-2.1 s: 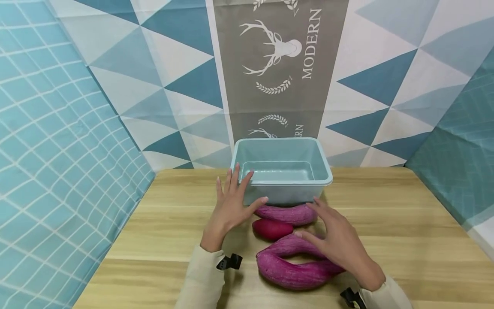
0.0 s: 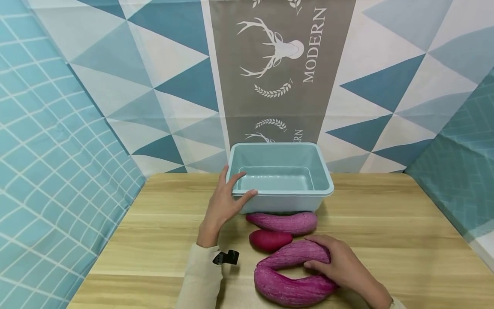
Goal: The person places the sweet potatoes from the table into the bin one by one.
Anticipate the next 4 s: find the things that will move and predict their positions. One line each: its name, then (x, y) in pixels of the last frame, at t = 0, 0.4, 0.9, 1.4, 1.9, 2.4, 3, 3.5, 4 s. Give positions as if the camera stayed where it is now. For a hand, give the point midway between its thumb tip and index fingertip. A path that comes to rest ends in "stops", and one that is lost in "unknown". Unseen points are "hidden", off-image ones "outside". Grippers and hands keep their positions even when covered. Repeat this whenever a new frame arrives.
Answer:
long purple striped sweet potato: (296, 253) (294, 250) (290, 239) (286, 233) (286, 225) (283, 212) (280, 197) (280, 185) (276, 176)
right hand: (299, 253) (298, 248) (294, 239) (290, 231) (289, 225) (289, 212) (287, 196) (285, 185) (282, 177)

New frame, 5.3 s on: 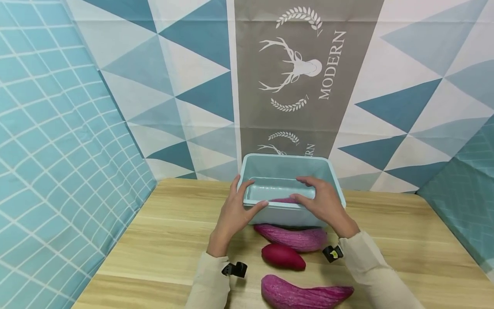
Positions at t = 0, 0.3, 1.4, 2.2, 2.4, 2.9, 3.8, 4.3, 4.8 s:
right hand: (291, 189) (293, 196) (298, 232) (301, 240) (302, 243) (304, 246) (304, 242) (301, 242) (309, 242)

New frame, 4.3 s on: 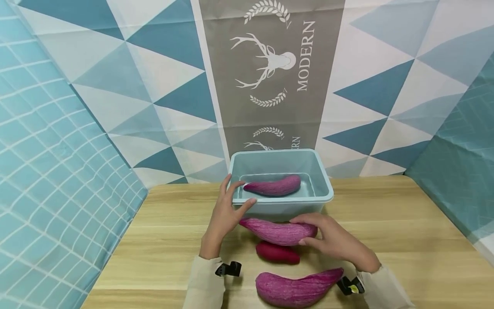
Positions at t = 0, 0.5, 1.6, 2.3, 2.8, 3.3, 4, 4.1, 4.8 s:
long purple sweet potato with dark tip: (279, 233) (281, 234) (272, 220) (268, 195) (268, 181) (265, 179) (266, 196) stops
right hand: (290, 236) (297, 236) (296, 221) (290, 196) (286, 182) (281, 179) (280, 177) (280, 176) (289, 193)

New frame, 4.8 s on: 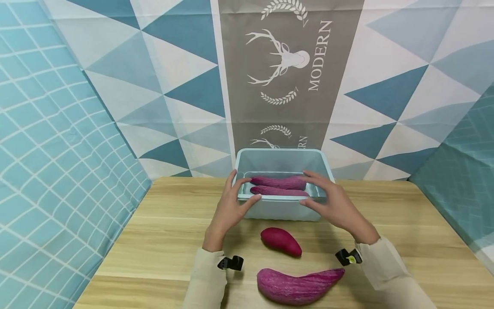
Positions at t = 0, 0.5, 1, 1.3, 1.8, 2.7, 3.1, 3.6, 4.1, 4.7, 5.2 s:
large curved purple sweet potato: (296, 288) (296, 288) (296, 288) (296, 288) (296, 288) (295, 286) (294, 286) (293, 285) (296, 274) (295, 267) (298, 248)
right hand: (296, 191) (299, 216) (290, 246) (286, 264) (281, 278) (278, 291) (277, 290) (275, 288) (276, 279) (276, 270) (280, 251)

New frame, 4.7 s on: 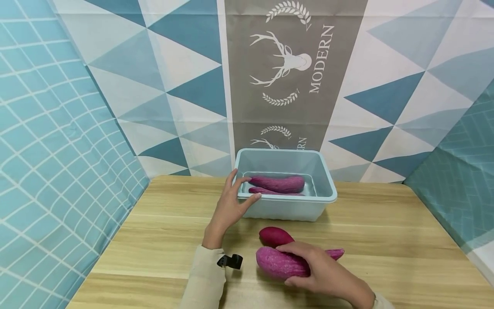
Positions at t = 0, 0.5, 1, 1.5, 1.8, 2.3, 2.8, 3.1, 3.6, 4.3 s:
large curved purple sweet potato: (295, 264) (298, 246) (295, 231) (294, 212) (290, 200) (285, 182) (280, 176) (275, 180) (275, 185) (275, 185)
right hand: (276, 267) (281, 249) (278, 235) (277, 217) (273, 205) (268, 185) (261, 175) (259, 169) (266, 171) (270, 202)

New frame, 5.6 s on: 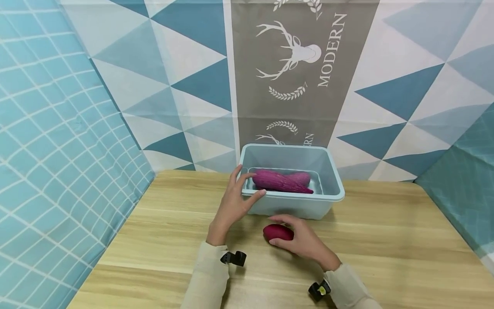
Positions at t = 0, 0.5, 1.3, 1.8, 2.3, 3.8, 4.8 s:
small red sweet potato: (283, 234) (281, 236) (284, 232) (285, 227) (286, 222) (301, 183) (306, 190)
right hand: (265, 232) (266, 237) (270, 234) (269, 229) (271, 223) (288, 183) (296, 174)

